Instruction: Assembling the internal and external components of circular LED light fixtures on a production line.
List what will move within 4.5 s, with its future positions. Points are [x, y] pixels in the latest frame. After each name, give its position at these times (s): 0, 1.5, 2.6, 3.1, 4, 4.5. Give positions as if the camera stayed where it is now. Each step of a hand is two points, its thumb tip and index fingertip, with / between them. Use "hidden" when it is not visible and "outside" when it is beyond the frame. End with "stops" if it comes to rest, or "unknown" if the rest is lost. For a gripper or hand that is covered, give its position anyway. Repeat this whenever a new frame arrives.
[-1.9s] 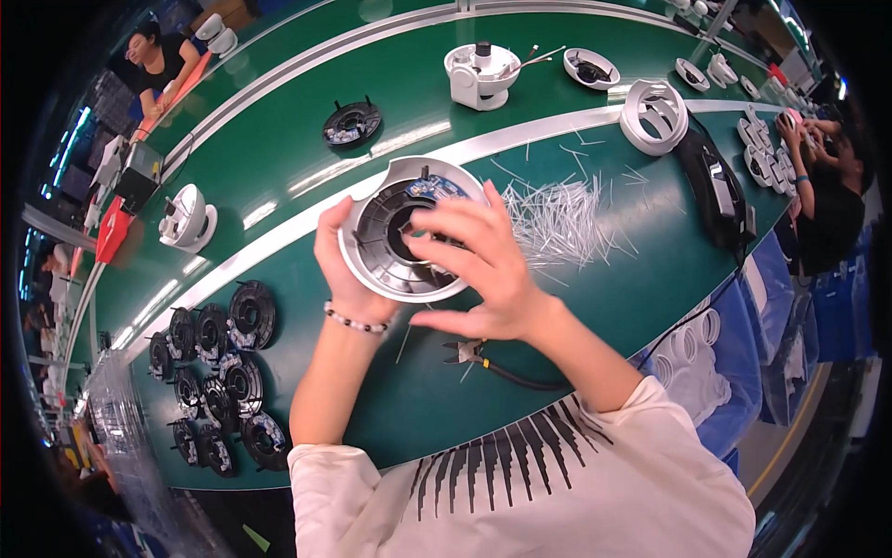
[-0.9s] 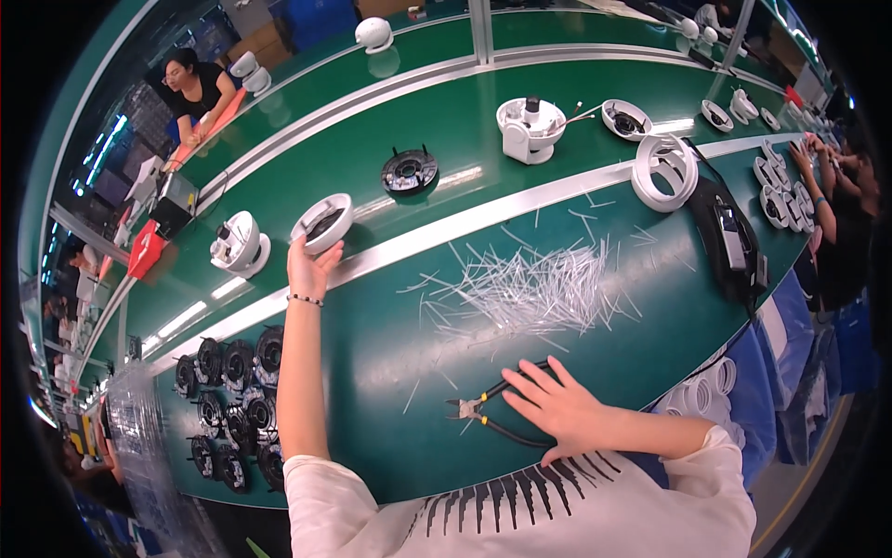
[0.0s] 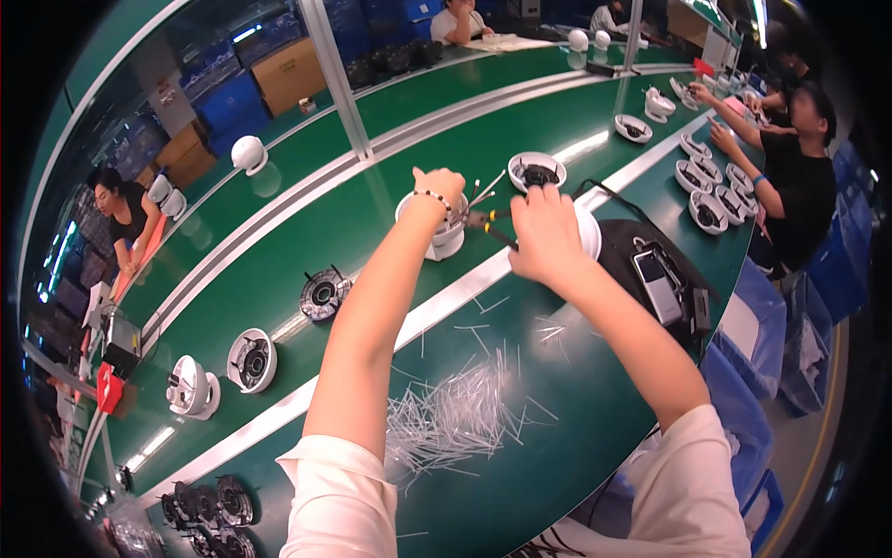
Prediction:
black and yellow cutting pliers: [488, 222] [528, 177] [480, 462] [395, 553] outside outside
black disc with circuit board: [323, 294] [323, 294] [305, 464] [303, 474] [299, 499] [299, 499]
white fixture body with wires: [436, 226] [485, 201] [595, 138] stops
white fixture body with wires: [192, 388] [192, 388] [192, 388] [192, 388] [304, 293] [286, 278]
left hand: [445, 199]/[452, 196] [489, 170]/[495, 170] [299, 507]/[279, 478] [300, 516]/[281, 502] [295, 287]/[292, 250] [220, 303]/[222, 279]
right hand: [522, 247]/[522, 217] [553, 190]/[553, 179] [510, 479]/[490, 443] outside/[397, 531] [268, 335]/[251, 318] [206, 365]/[194, 350]

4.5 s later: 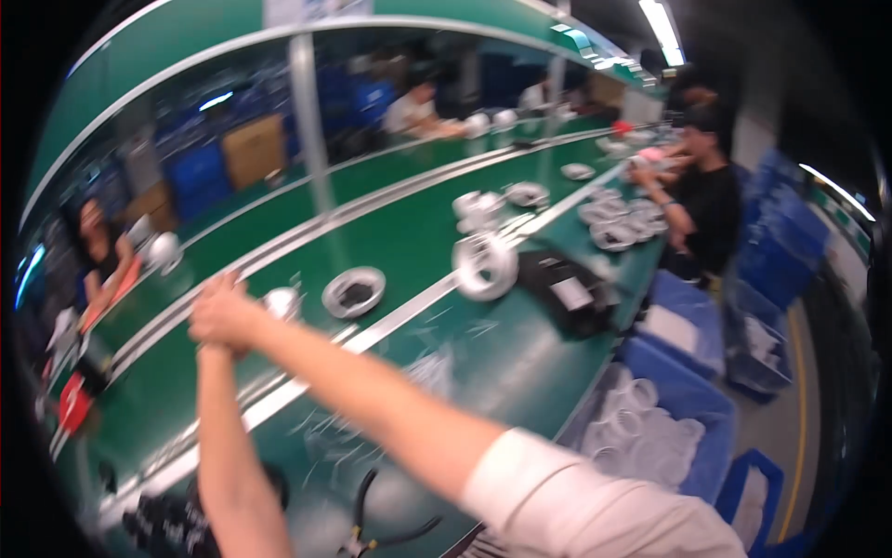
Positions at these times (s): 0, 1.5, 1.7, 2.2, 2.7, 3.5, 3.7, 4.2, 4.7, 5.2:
black and yellow cutting pliers: [362, 538] [390, 511] [391, 461] [393, 263] [408, 258] [411, 479] stops
black disc with circuit board: [276, 488] [276, 488] [276, 488] [276, 488] [276, 488] [276, 488] [276, 488] [276, 488] [276, 488] [280, 470]
white plastic ring: [485, 265] [485, 265] [485, 265] [485, 265] [485, 265] [485, 265] [485, 265] [485, 265] [512, 259] [463, 450]
white fixture body with wires: [279, 307] [345, 290] [349, 286] [365, 273] [378, 259] [409, 247] stops
left hand: [237, 295]/[241, 277] [341, 274]/[341, 272] [348, 270]/[349, 268] [365, 261]/[368, 260] [377, 247]/[380, 244] [329, 320]/[341, 300] [286, 340]/[292, 318] [234, 398]/[236, 367] [259, 457]/[245, 431] [264, 452]/[260, 438]
right hand: [220, 338]/[210, 325] [452, 518]/[399, 498] [439, 469]/[418, 446] [411, 287]/[414, 265] [427, 278]/[433, 265] [436, 504]/[420, 470] outside unknown

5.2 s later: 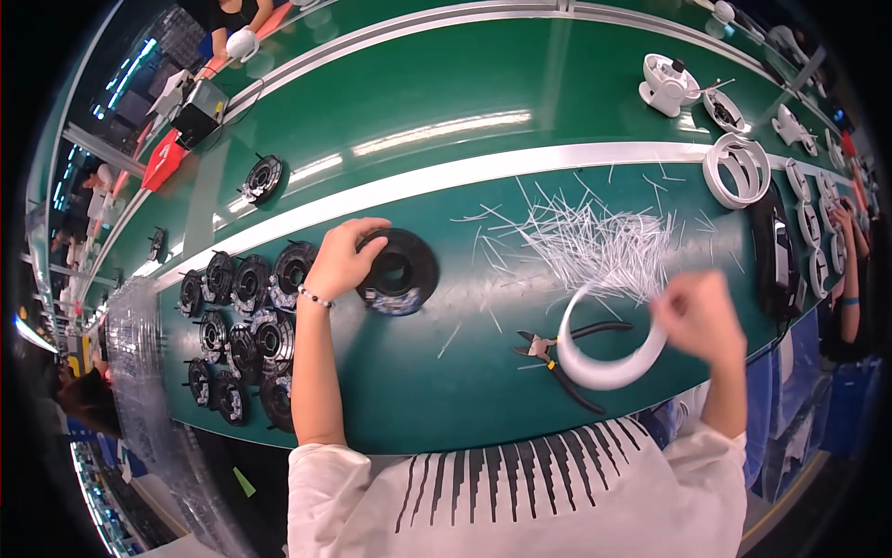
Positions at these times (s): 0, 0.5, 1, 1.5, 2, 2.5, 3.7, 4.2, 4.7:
black disc with circuit board: [394, 271] [459, 217] [533, 230] [524, 255] [528, 268] [541, 240] [669, 100] stops
white plastic ring: [612, 336] [575, 370] [563, 230] [539, 252] [526, 266] [537, 241] [669, 100] stops
black disc with circuit board: [262, 177] [262, 177] [262, 177] [262, 177] [262, 177] [262, 177] [381, 136] [442, 116] [591, 232]
white plastic ring: [736, 170] [736, 170] [736, 170] [736, 170] [736, 170] [736, 170] [608, 340] [580, 360] [616, 237]
left hand: [382, 243]/[383, 223] [443, 230]/[431, 202] [532, 280]/[505, 210] [478, 209]/[531, 213] [431, 209]/[528, 216] [483, 227]/[532, 202] [372, 124]/[337, 109] [431, 123]/[425, 108] [574, 313]/[590, 228]
right hand: [658, 305]/[671, 311] [572, 426]/[570, 323] [539, 280]/[598, 184] [513, 317]/[571, 193] [515, 334]/[532, 215] [490, 299]/[574, 201] [655, 314]/[660, 314] [565, 408]/[581, 307] [583, 282]/[667, 200]

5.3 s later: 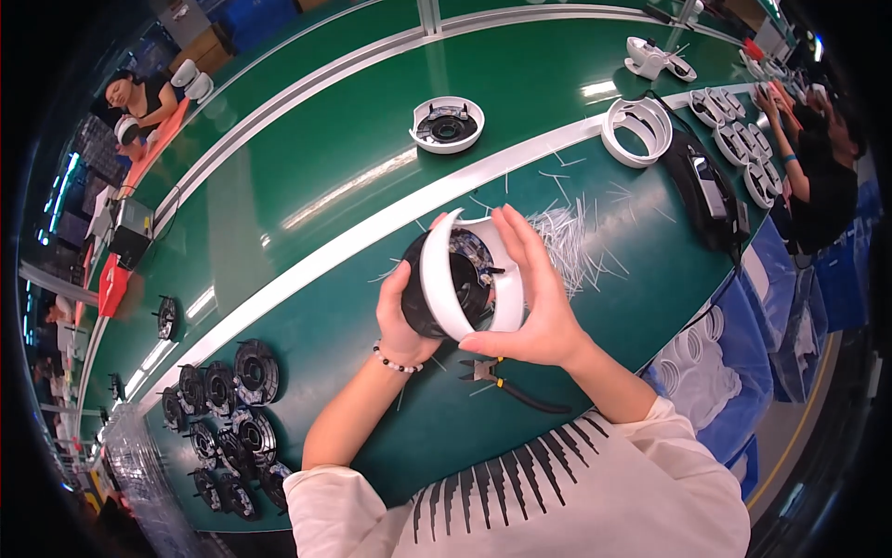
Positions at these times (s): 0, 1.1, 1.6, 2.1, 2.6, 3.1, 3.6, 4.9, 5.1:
black disc with circuit board: [449, 283] [450, 293] [429, 264] [419, 236] [342, 166] [511, 105] stops
white plastic ring: [471, 276] [451, 291] [432, 266] [421, 237] [341, 166] [511, 105] stops
black disc with circuit board: [167, 317] [167, 317] [167, 317] [167, 317] [167, 317] [194, 277] [200, 257] [448, 276] [456, 280]
white plastic ring: [637, 131] [637, 131] [637, 131] [637, 131] [628, 130] [635, 134] [498, 353] [468, 268] [471, 276]
left hand: [400, 257]/[444, 225] [409, 278]/[451, 239] [373, 229]/[433, 228] [365, 224]/[410, 216] [282, 179]/[280, 183] [205, 260]/[191, 249] [231, 233]/[225, 219] [390, 238]/[446, 225] [398, 238]/[455, 220]
right hand: [463, 350]/[508, 212] [446, 351]/[471, 226] [458, 296]/[446, 266] [485, 279]/[492, 194] [630, 163]/[628, 154] [655, 170]/[658, 167] [556, 397]/[525, 352] [457, 330]/[513, 201] [458, 345]/[520, 210]

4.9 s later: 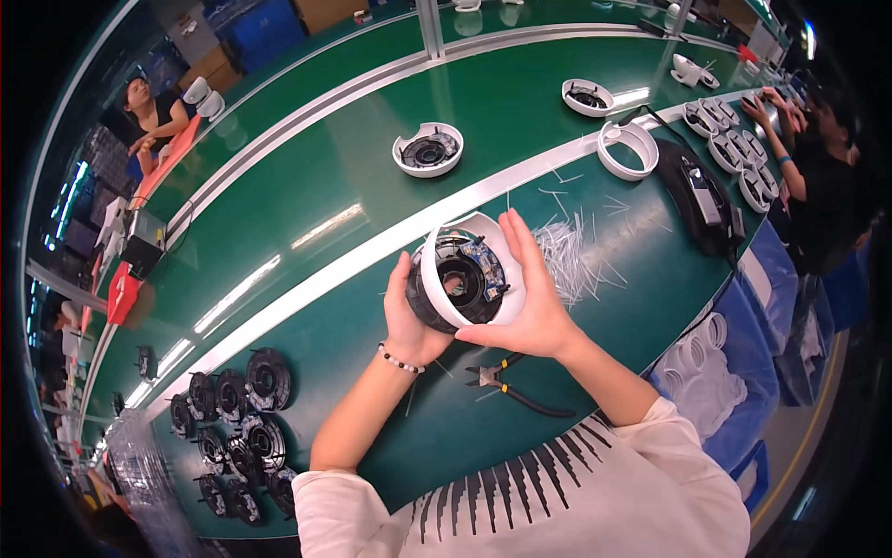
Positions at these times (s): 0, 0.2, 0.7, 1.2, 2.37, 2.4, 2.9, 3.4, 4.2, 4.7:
black disc with circuit board: [454, 283] [462, 287] [457, 289] [443, 289] [469, 300] [470, 301] [481, 291] [482, 313] [464, 321] [446, 307]
white plastic ring: [472, 275] [475, 281] [463, 288] [450, 289] [469, 285] [470, 286] [483, 290] [476, 298] [465, 302] [442, 276]
left hand: [400, 250]/[452, 238] [408, 249]/[460, 233] [411, 251]/[463, 241] [388, 257]/[453, 243] [421, 262]/[464, 275] [424, 265]/[464, 273] [440, 267]/[473, 268] [438, 280]/[492, 265] [469, 333]/[437, 287] [419, 302]/[402, 273]
right hand: [463, 335]/[513, 214] [464, 350]/[520, 222] [466, 357]/[490, 229] [465, 352]/[462, 230] [500, 305]/[495, 265] [503, 305]/[497, 265] [489, 320]/[490, 276] [517, 314]/[516, 257] [475, 325]/[474, 275] [455, 296]/[461, 225]

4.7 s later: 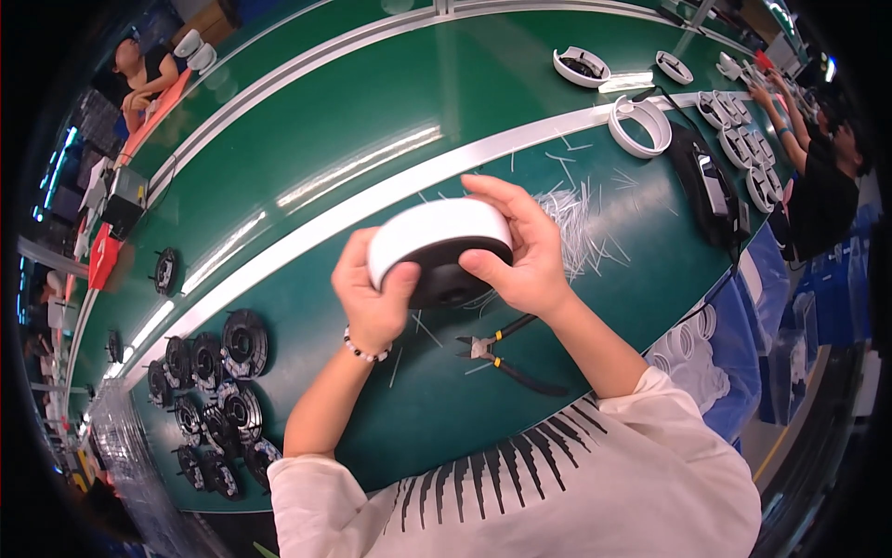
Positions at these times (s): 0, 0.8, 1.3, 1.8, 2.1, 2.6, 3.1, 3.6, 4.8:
black disc with circuit board: [445, 271] [441, 278] [373, 165] [446, 183] [453, 252] [397, 165] [393, 115] [435, 95] [435, 95]
white plastic ring: [439, 236] [437, 258] [371, 172] [440, 158] [448, 229] [397, 167] [393, 115] [435, 95] [435, 95]
black disc with circuit board: [166, 271] [166, 271] [166, 271] [166, 271] [166, 271] [166, 271] [166, 271] [225, 201] [441, 234]
white plastic ring: [638, 127] [638, 127] [638, 127] [638, 127] [638, 127] [638, 127] [651, 133] [654, 139] [517, 292]
left hand: [414, 264]/[396, 230] [408, 296]/[385, 235] [381, 203]/[364, 177] [406, 189]/[379, 148] [433, 268]/[399, 209] [403, 190]/[375, 171] [414, 139]/[399, 122] [241, 195]/[221, 189] [427, 251]/[421, 214]
right hand: [455, 258]/[467, 180] [469, 291]/[464, 223] [509, 226]/[517, 151] [498, 207]/[511, 91] [472, 253]/[456, 186] [517, 217]/[539, 126] [669, 168]/[669, 149] [661, 163]/[669, 161] [510, 357]/[554, 225]

